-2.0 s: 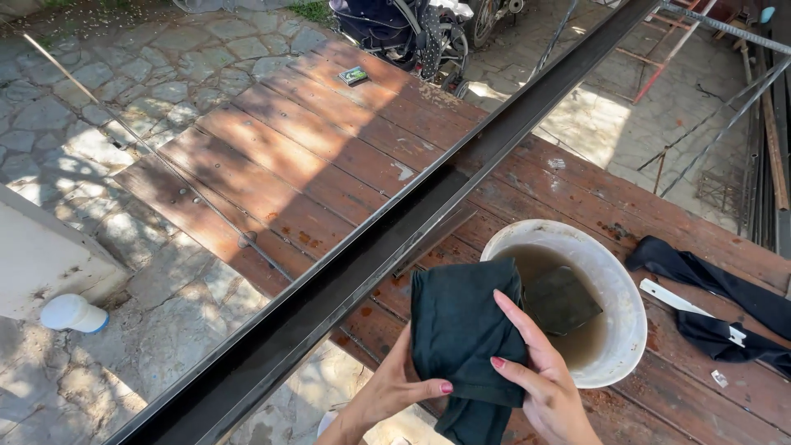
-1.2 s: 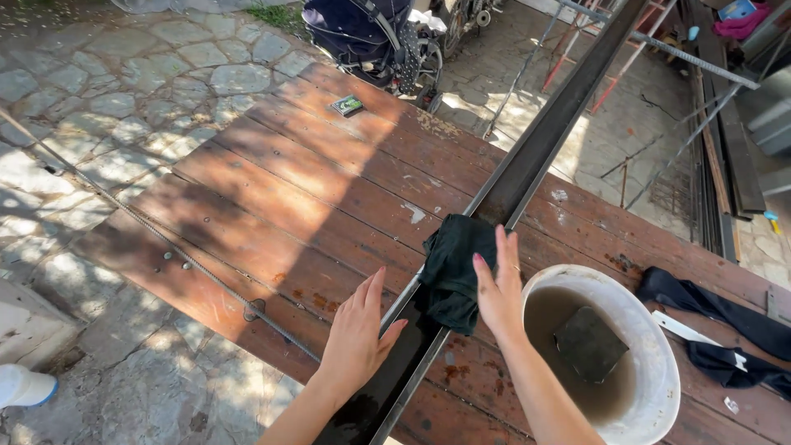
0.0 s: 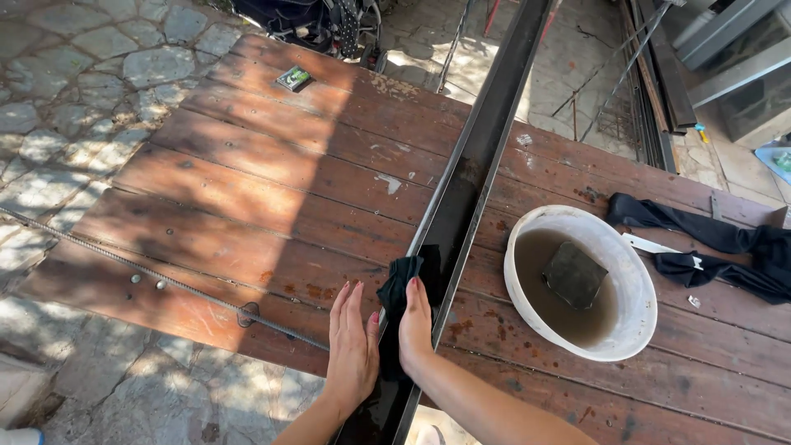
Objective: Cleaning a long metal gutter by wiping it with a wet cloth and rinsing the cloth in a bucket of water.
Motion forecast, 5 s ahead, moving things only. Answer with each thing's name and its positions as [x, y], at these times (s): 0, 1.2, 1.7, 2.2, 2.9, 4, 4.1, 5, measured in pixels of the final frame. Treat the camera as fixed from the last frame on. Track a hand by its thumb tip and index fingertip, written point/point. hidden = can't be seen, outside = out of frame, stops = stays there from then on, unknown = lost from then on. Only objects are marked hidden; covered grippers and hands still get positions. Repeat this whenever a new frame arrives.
dark green cloth: [402, 282] [440, 239] [445, 242] [398, 335] outside outside outside outside
left hand: [373, 318]/[363, 287] [385, 327]/[362, 301] [386, 324]/[365, 301] [332, 328]/[319, 316] outside outside outside outside
right hand: [414, 283]/[417, 279] [418, 269]/[431, 275] [434, 266]/[441, 261] [378, 390]/[392, 365] outside outside outside outside

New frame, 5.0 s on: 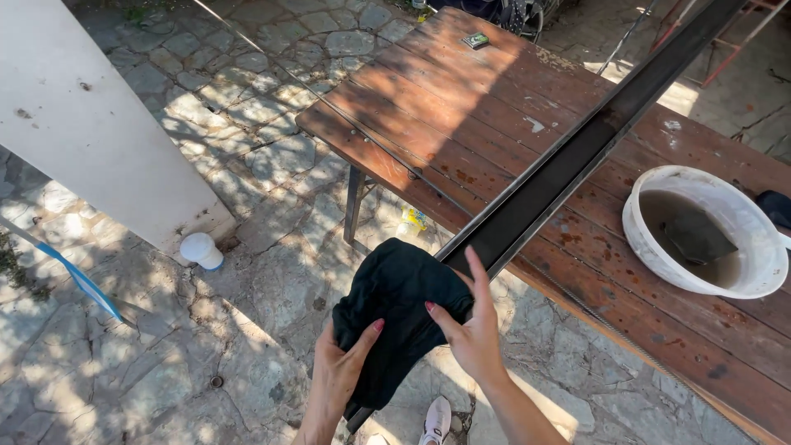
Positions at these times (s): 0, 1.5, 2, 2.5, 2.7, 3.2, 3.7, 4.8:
dark green cloth: [393, 315] [422, 309] [322, 395] [315, 410] [507, 306] [545, 259] [594, 248] [502, 265]
left hand: [381, 322]/[373, 320] [260, 373]/[280, 342] [258, 422]/[307, 393] [192, 436]/[243, 425] outside/[266, 414] [347, 332]/[329, 318] [315, 350]/[305, 336] [315, 413]/[361, 390]
right hand: [431, 303]/[468, 248] [381, 330]/[391, 316] [273, 444]/[284, 413] outside outside [539, 314]/[513, 303] [617, 240]/[586, 227] [432, 306]/[470, 291]

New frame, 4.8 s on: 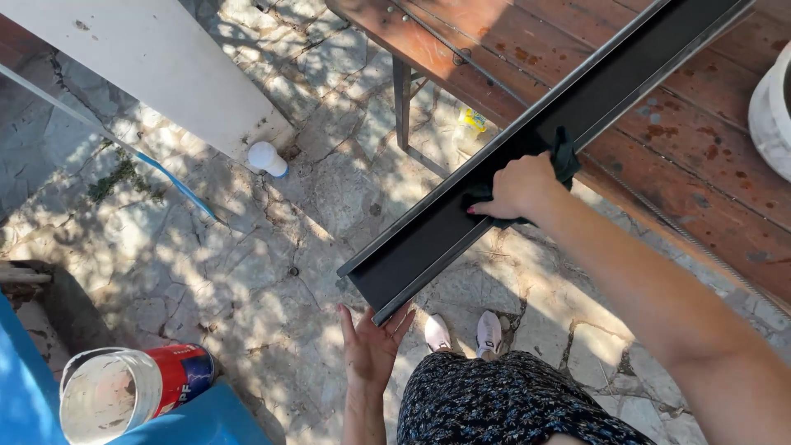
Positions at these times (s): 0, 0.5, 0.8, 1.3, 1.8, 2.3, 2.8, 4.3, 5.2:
dark green cloth: [552, 164] [381, 287] [280, 314] [479, 225] [783, 183] outside outside outside outside
left hand: [339, 305]/[386, 289] [307, 316]/[359, 292] [231, 368]/[263, 328] [403, 292]/[399, 258] [773, 210]/[759, 185] outside outside outside outside
right hand: [462, 211]/[511, 196] [330, 316]/[368, 303] [285, 258]/[280, 292] [539, 178]/[486, 210] outside/[783, 174] outside outside outside outside

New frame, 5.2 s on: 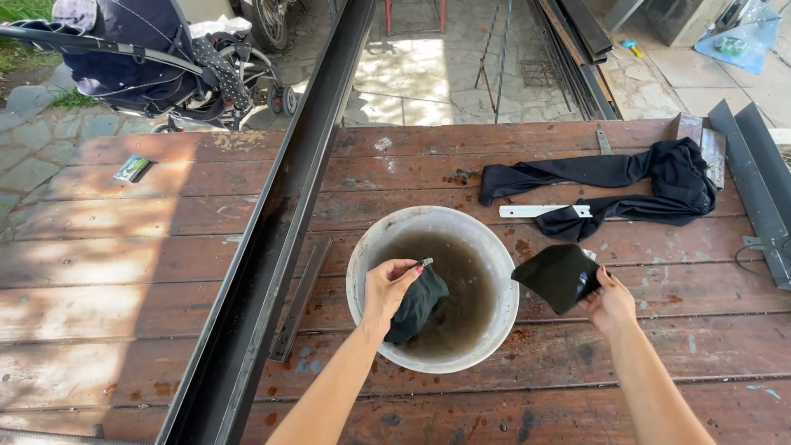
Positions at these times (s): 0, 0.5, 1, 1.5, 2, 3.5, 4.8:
dark green cloth: [415, 303] [448, 277] [453, 191] [447, 243] [431, 289] [443, 290] [448, 167]
dark square sheet of sandpaper: [557, 276] [552, 308] stops
left hand: [424, 270]/[418, 264] [444, 260]/[451, 243] [370, 145]/[361, 95] [350, 183]/[369, 175] [417, 300]/[425, 280] [390, 287]/[394, 286] [373, 89]/[352, 135]
right hand: [602, 266]/[598, 269] [447, 283]/[457, 270] [528, 121]/[515, 120] [514, 168]/[501, 158] [452, 311]/[439, 290] [491, 262]/[473, 257] [593, 57]/[558, 47]

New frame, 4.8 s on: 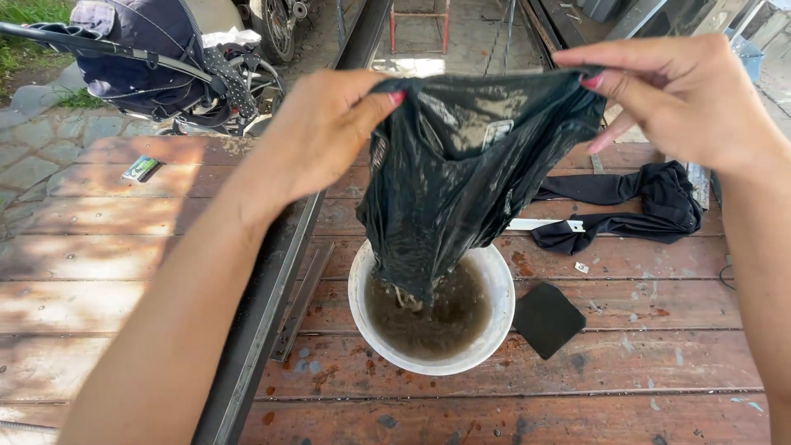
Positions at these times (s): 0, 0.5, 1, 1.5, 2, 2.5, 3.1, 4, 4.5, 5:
dark green cloth: [460, 173] [429, 295] [423, 270] [463, 175] [452, 248] [429, 264] [425, 268] [445, 272] [455, 267] [428, 243]
left hand: [396, 100]/[375, 140] [407, 318]/[410, 305] [427, 208]/[413, 205] [435, 238]/[440, 238] [440, 261]/[440, 206] [434, 273]/[443, 258] [394, 255]/[434, 271] [443, 294]/[431, 267] [439, 254]/[455, 237] [443, 265]/[431, 274]
right hand: [592, 81]/[561, 71] [462, 305]/[446, 303] [450, 243]/[429, 240] [517, 154]/[493, 145] [437, 278]/[450, 232] [436, 248]/[429, 235] [438, 283]/[428, 263] [446, 285]/[438, 265] [440, 279]/[442, 276] [476, 256]/[452, 237]

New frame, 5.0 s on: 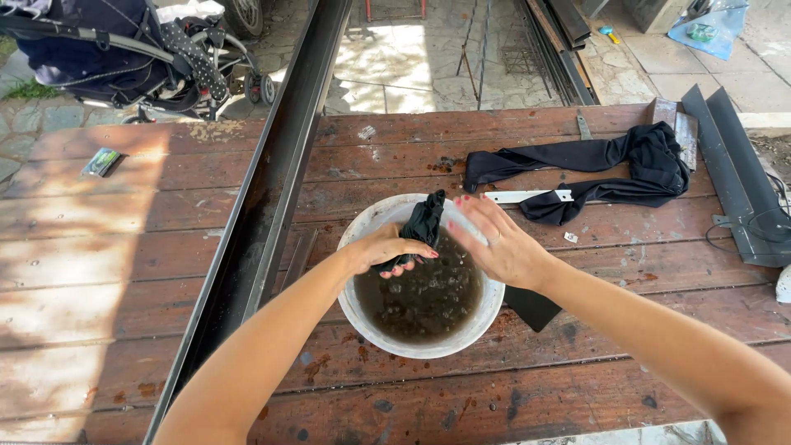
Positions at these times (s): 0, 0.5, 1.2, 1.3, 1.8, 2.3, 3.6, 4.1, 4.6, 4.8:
dark green cloth: [418, 230] [432, 286] [428, 249] [426, 246] [429, 251] [431, 255] outside outside outside outside
left hand: [435, 252]/[423, 262] [473, 297]/[457, 301] [442, 260]/[413, 258] [438, 255]/[413, 253] [436, 264]/[414, 257] [438, 266]/[411, 244] outside/[415, 437] outside outside outside
right hand: [469, 242]/[442, 224] [444, 258]/[438, 252] [437, 259]/[436, 240] [436, 256]/[431, 236] [432, 255]/[439, 245] [437, 259]/[436, 246] outside/[429, 417] outside outside outside

